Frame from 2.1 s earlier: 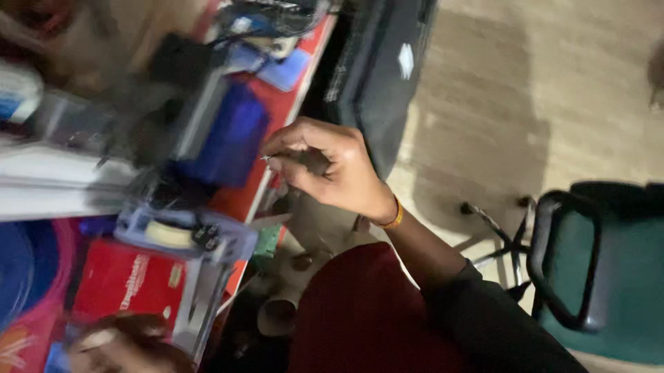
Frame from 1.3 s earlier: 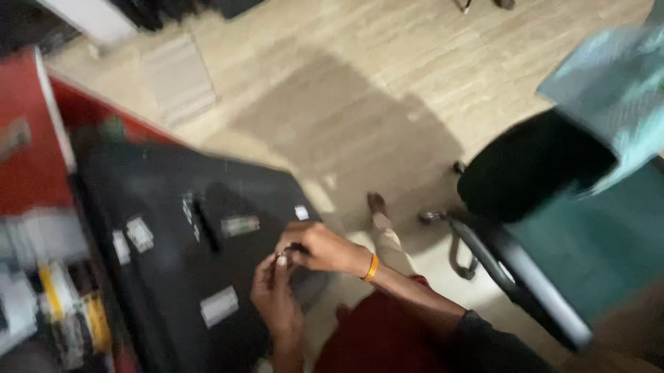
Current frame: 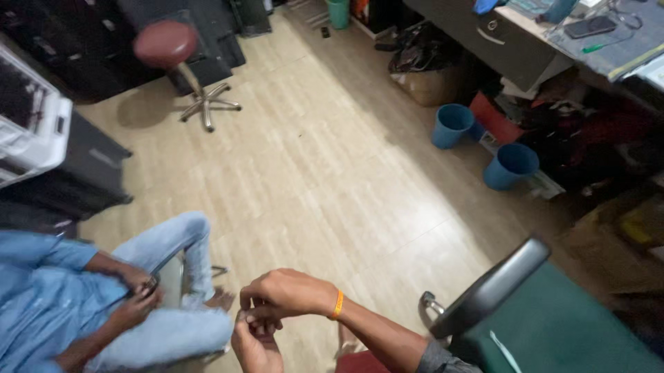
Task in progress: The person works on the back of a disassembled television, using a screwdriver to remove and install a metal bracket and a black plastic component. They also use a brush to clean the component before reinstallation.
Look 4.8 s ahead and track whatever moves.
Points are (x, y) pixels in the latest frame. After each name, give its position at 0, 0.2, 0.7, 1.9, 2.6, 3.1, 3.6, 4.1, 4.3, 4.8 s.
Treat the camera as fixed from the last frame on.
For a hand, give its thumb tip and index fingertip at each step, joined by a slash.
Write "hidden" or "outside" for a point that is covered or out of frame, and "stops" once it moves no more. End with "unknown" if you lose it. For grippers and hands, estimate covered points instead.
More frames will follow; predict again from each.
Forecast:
small metal screws: (247, 316) (259, 223) (307, 65) outside outside outside outside outside outside outside
left hand: (241, 308)/(252, 312) (257, 235)/(268, 231) (306, 73)/(310, 79) outside outside outside outside outside outside outside
right hand: (252, 318)/(252, 311) (267, 211)/(261, 207) (308, 55)/(307, 51) outside outside outside outside outside outside outside

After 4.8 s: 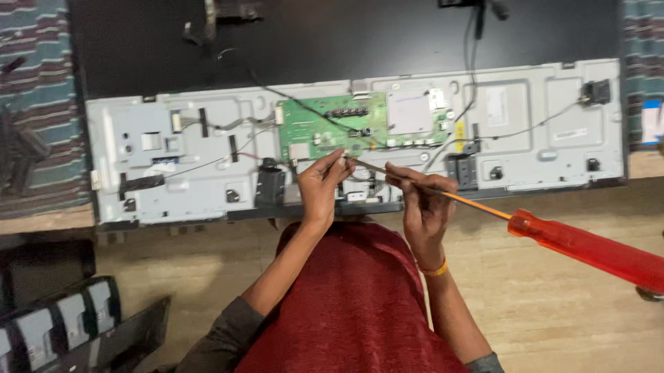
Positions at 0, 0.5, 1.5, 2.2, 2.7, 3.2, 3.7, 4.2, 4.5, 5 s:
long red-handled screwdriver: (488, 209) (594, 173) (546, 22) (521, 7) (535, 21) (601, 64) (635, 77) outside outside outside
small metal screws: (347, 157) (406, 142) (439, 82) (437, 90) (435, 92) (395, 114) (401, 112) (417, 109) (422, 112) (432, 111)
left hand: (341, 161)/(343, 150) (406, 145)/(406, 133) (380, 153)/(389, 155) (378, 159)/(387, 162) (379, 160)/(388, 164) (384, 118)/(396, 118) (390, 113)/(396, 111) (405, 107)/(412, 114) (415, 107)/(424, 109) (424, 108)/(429, 107)
right hand: (408, 181)/(421, 180) (477, 156)/(495, 159) (478, 51)/(489, 46) (467, 41)/(473, 35) (478, 43)/(486, 45) (502, 80)/(505, 80) (529, 90)/(534, 90) (558, 77)/(559, 80) (548, 82)/(551, 83) (546, 85)/(553, 82)

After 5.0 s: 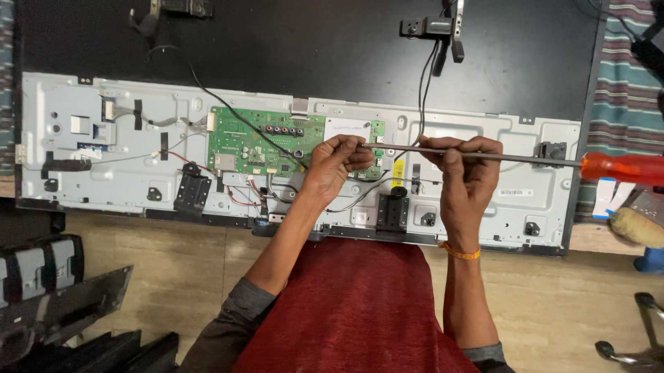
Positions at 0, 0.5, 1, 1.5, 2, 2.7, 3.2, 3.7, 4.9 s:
long red-handled screwdriver: (539, 161) (540, 124) (471, 70) (436, 73) (439, 74) (430, 83) (431, 71) (484, 10) (193, 79)
small metal screws: (361, 145) (365, 130) (369, 114) (360, 119) (362, 120) (360, 122) (357, 122) hidden hidden
left hand: (352, 141)/(361, 141) (335, 132)/(350, 136) (343, 147)/(356, 153) (334, 143)/(347, 149) (330, 146)/(343, 152) (324, 150)/(337, 155) (321, 154)/(335, 158) (309, 159)/(323, 161) (117, 187)/(132, 184)
right hand: (452, 150)/(464, 148) (446, 111)/(457, 112) (411, 88)/(420, 86) (389, 87)/(393, 78) (393, 87)/(400, 75) (388, 91)/(392, 80) (396, 85)/(396, 80) (431, 44)/(429, 36) (190, 103)/(195, 91)

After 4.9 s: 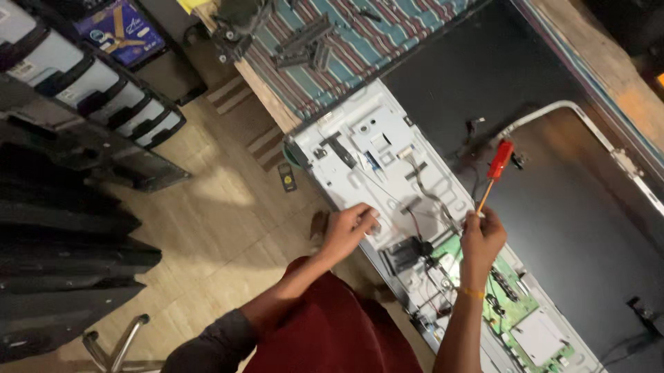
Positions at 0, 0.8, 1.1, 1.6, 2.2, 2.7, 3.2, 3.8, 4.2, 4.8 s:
long red-handled screwdriver: (486, 197) (426, 168) stops
small black plastic clip: (370, 15) (370, 15) (370, 15) (373, 7) outside (383, 21) (355, 89) (354, 83) (408, 160) outside
left hand: (376, 211)/(378, 213) (342, 106)/(341, 106) (359, 6)/(360, 2) (363, 10)/(369, 9) outside/(363, 5) outside (300, 42)/(291, 41) (300, 3)/(293, 6) (314, 29)/(308, 32) (418, 292)/(412, 287)
right hand: (473, 211)/(477, 203) (420, 182)/(427, 180) (404, 124)/(410, 121) (398, 8)/(399, 0) (375, 11)/(380, 1) (381, 29)/(384, 34) (345, 90)/(354, 95) (345, 88)/(356, 92) (400, 157)/(414, 156) outside

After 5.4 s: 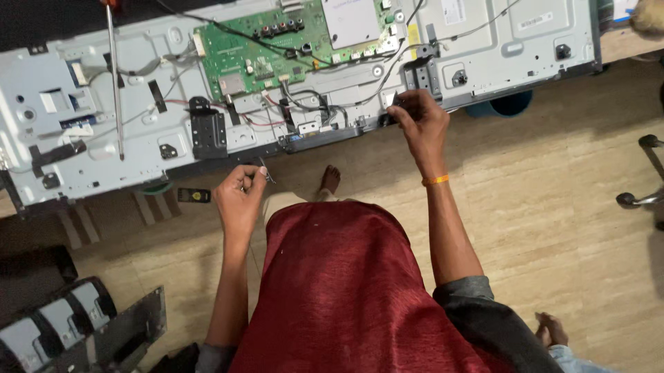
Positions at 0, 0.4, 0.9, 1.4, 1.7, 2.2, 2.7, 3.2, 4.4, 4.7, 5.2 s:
small black plastic clip: (397, 104) (405, 113) (366, 139) (374, 122) (382, 61) (371, 113) (362, 114) stops
long black plastic sensor housing: (322, 139) (322, 139) (322, 139) (320, 135) (329, 91) (338, 86) (338, 87) (339, 92) (338, 96) (337, 95) (339, 87)
left hand: (261, 169)/(260, 175) (267, 173)/(266, 178) (278, 149)/(282, 158) (265, 131)/(272, 137) (296, 117)/(302, 125) (326, 92)/(324, 99) (319, 89)/(321, 97) (318, 86)/(319, 98) (312, 87)/(314, 100) (304, 89)/(307, 102) (344, 102)/(340, 106)
right hand: (391, 106)/(399, 99) (408, 114)/(407, 104) (350, 153)/(364, 115) (380, 116)/(370, 120) (387, 48)/(370, 50) (369, 108)/(375, 101) (357, 114)/(361, 102) (373, 120)/(372, 109) (360, 131)/(363, 108) (356, 133)/(358, 107) (353, 129)/(358, 102)

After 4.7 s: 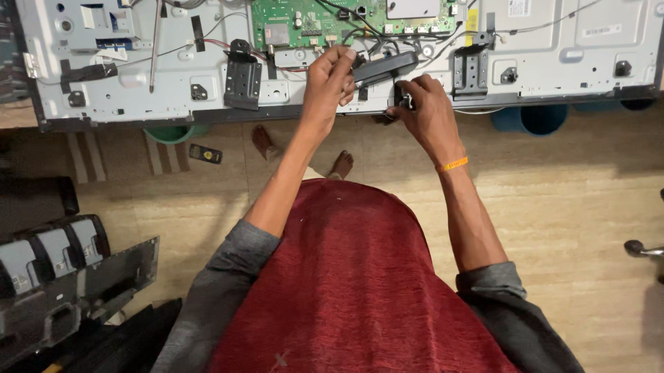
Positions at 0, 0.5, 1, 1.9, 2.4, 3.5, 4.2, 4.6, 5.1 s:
small black plastic clip: hidden hidden hidden (356, 101) (327, 134) (310, 99) (315, 101) stops
long black plastic sensor housing: (382, 67) (383, 62) (386, 60) (373, 80) stops
left hand: (351, 53)/(350, 69) (385, 78)/(380, 82) (381, 70)/(379, 79) (348, 98)/(353, 103) (321, 131)/(328, 135) (309, 83)/(304, 79) (315, 86)/(314, 79) (315, 92)/(312, 80) (307, 100)/(312, 82)
right hand: (390, 113)/(399, 86) (389, 108)/(400, 80) (380, 106)/(396, 82) (377, 121)/(379, 104) (333, 144)/(334, 128) (325, 128)/(323, 121) (358, 128)/(356, 124) stops

